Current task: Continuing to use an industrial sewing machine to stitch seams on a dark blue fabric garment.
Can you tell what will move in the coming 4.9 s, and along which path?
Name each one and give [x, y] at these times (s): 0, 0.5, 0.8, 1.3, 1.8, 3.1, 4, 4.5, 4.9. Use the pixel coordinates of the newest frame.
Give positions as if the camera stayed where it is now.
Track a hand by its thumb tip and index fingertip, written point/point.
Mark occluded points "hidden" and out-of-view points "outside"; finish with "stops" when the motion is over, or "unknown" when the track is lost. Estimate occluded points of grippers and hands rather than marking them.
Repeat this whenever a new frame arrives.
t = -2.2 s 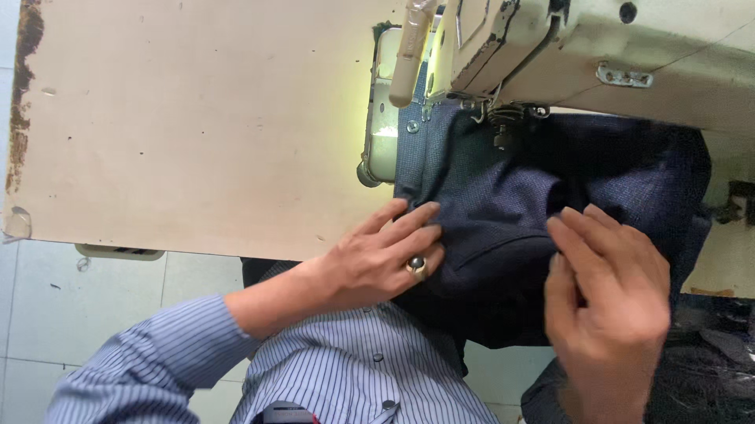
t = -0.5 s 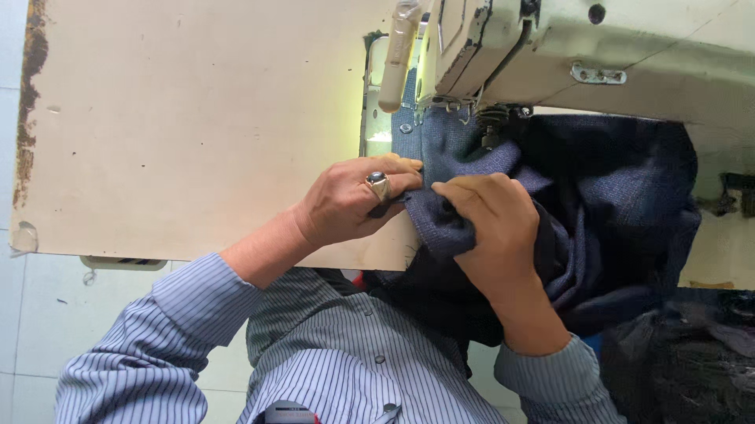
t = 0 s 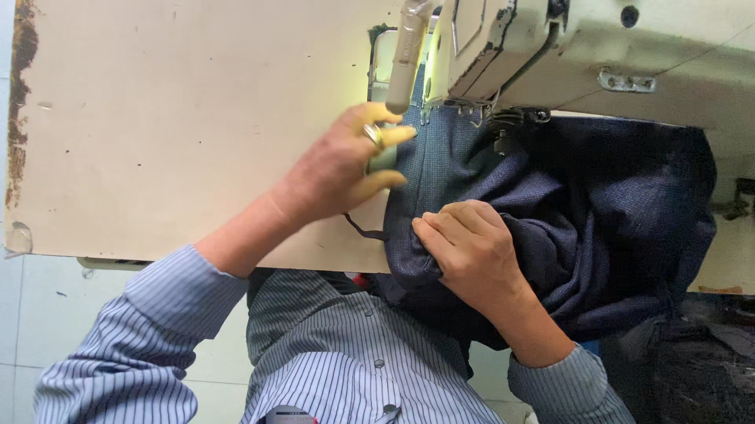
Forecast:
dark blue trousers: [549, 218] [554, 220] [554, 214] [562, 209] [573, 204] [548, 229] [562, 224] [564, 226] [553, 221]
left hand: [398, 189]/[411, 134] [417, 239]/[426, 173] [412, 236]/[421, 192] [413, 219]/[419, 186] [415, 185]/[422, 150] [430, 280]/[437, 282] [430, 205]/[444, 181] [411, 226]/[428, 211] [425, 229]/[411, 145]
right hand: [425, 229]/[416, 232] [435, 197]/[438, 158] [433, 198]/[431, 157] [442, 186]/[434, 144] [450, 131]/[438, 123] [411, 320]/[494, 245] [427, 239]/[444, 199] [442, 235]/[434, 216] [422, 279]/[420, 238]

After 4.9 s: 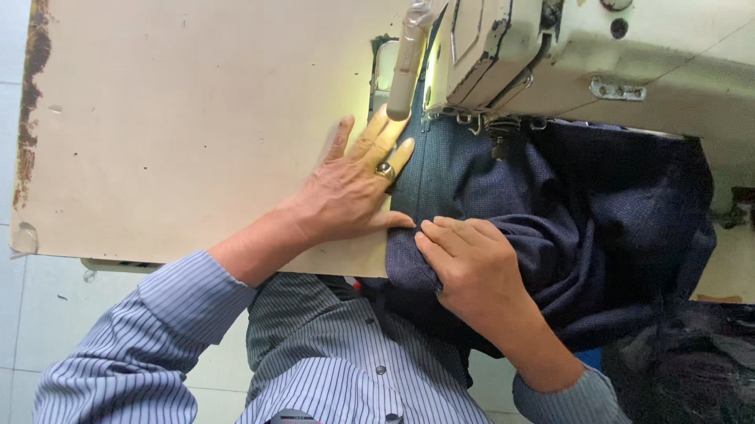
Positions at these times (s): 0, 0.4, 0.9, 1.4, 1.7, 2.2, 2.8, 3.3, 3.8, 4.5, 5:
dark blue trousers: [549, 226] [553, 229] [553, 222] [560, 210] [567, 207] [571, 197] [546, 222] [518, 217] [509, 219] [549, 204] [563, 199]
left hand: [423, 234]/[410, 151] [412, 236]/[414, 163] [411, 231]/[416, 188] [409, 217]/[416, 181] [413, 200]/[419, 163] [417, 179]/[416, 167] [411, 183]/[418, 159] [420, 223]/[429, 164] [422, 209]/[424, 164] [416, 205]/[421, 183] [412, 176]/[418, 157]
right hand: [420, 284]/[418, 242] [425, 227]/[437, 174] [435, 191]/[434, 152] [439, 180]/[435, 140] [449, 149]/[444, 138] [442, 123]/[447, 124] [639, 233]/[667, 200] [557, 240]/[593, 182] [536, 184]/[553, 147] [437, 169]/[433, 135] [436, 147]/[432, 113]

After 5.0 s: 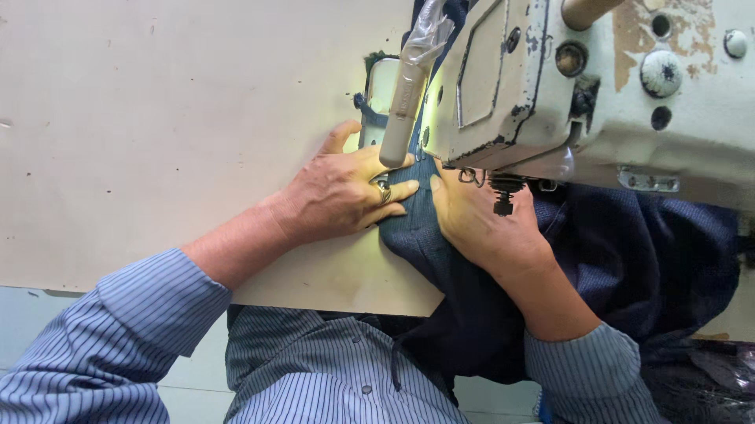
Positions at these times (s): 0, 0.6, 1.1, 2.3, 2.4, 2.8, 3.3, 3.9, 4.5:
dark blue trousers: [566, 257] [581, 279] [551, 269] [569, 316] [569, 310] [588, 303] [599, 311] [548, 285] [550, 272]
left hand: [406, 215]/[413, 194] [384, 212]/[392, 201] [455, 291]/[467, 280] [430, 402]/[451, 382] [433, 401]/[450, 384] [428, 274]/[457, 228] [449, 231]/[426, 233] [398, 251]/[392, 180] [405, 278]/[410, 194]
right hand: [433, 188]/[431, 149] [444, 228]/[451, 198] [534, 365]/[547, 304] [453, 332]/[452, 293] [440, 333]/[443, 283] [476, 291]/[471, 272] [451, 264]/[485, 257] [405, 305]/[406, 306] [421, 268]/[441, 210]

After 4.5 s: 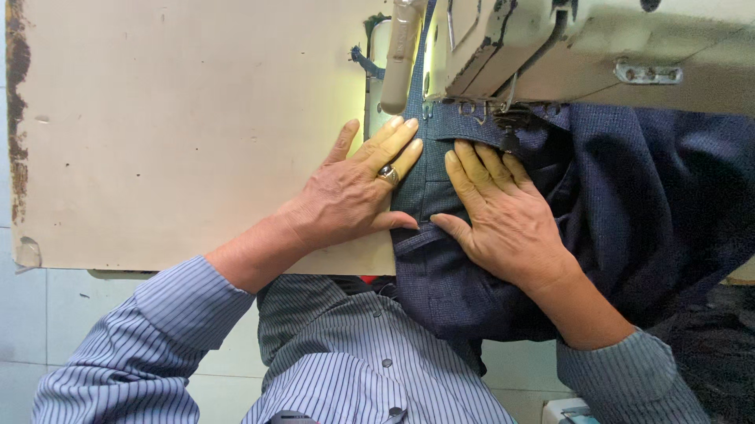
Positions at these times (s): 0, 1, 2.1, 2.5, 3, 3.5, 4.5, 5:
left hand: [419, 234]/[419, 150] [418, 236]/[422, 174] [415, 237]/[398, 186] stops
right hand: [435, 223]/[450, 163] [398, 321]/[419, 333] [435, 147]/[444, 148] [440, 154]/[449, 164] [433, 146]/[445, 153] [452, 147]/[462, 156] [431, 142]/[439, 143] [428, 136]/[432, 146]

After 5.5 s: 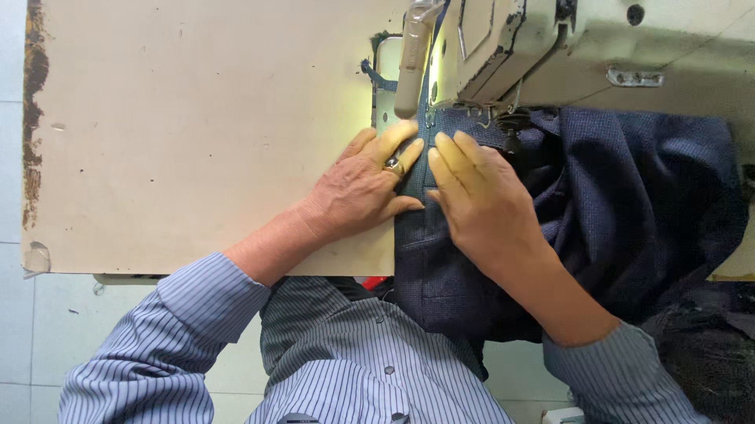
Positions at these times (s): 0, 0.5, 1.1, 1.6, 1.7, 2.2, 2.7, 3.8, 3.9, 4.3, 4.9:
dark blue trousers: [560, 214] [564, 218] [563, 214] [566, 213] [564, 211] [566, 203] [584, 200] [570, 198] [574, 198] [578, 196] [572, 213]
left hand: [421, 216]/[422, 149] [425, 223]/[422, 156] [425, 222]/[429, 150] [426, 223]/[434, 178] [425, 222]/[429, 183] [421, 212]/[425, 175] [423, 184]/[429, 147] [428, 200]/[424, 178] [427, 194]/[426, 172] [425, 170]/[429, 148] [401, 246]/[415, 215]
right hand: [437, 198]/[438, 163] [430, 134]/[439, 126] [427, 186]/[444, 151] [428, 178]/[442, 140] [431, 176]/[443, 139] [449, 164]/[439, 130] [441, 132]/[446, 116] [444, 189]/[444, 147] [447, 180]/[445, 139] [453, 151]/[441, 128] [442, 204]/[456, 192]

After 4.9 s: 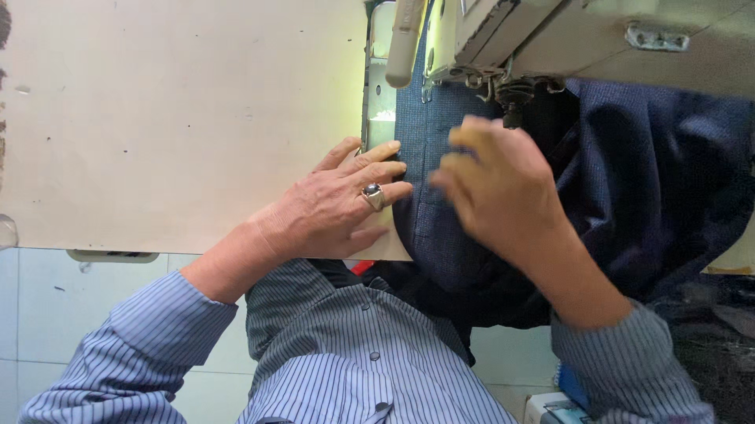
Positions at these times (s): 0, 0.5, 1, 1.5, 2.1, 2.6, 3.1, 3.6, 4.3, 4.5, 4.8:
dark blue trousers: [572, 198] [581, 206] [589, 190] [581, 203] [566, 194] [569, 194] [575, 184] [594, 180] [552, 199] [492, 193] [553, 198]
left hand: [390, 228]/[406, 196] [453, 226]/[460, 215] [431, 246]/[448, 238] [432, 263]/[432, 268] [421, 151]/[393, 155] [411, 207]/[429, 153] [418, 190]/[425, 164] [417, 149]/[426, 123] [410, 197]/[432, 158] [406, 196]/[433, 167] [408, 198]/[434, 168]
right hand: [435, 184]/[450, 172] [460, 293]/[488, 252] [488, 214]/[488, 199] [442, 220]/[435, 195] [434, 259]/[422, 220] [435, 174]/[439, 132] [448, 158]/[441, 121] [473, 103]/[464, 108] [521, 250]/[639, 215] [518, 174]/[533, 127] [612, 108]/[596, 103]

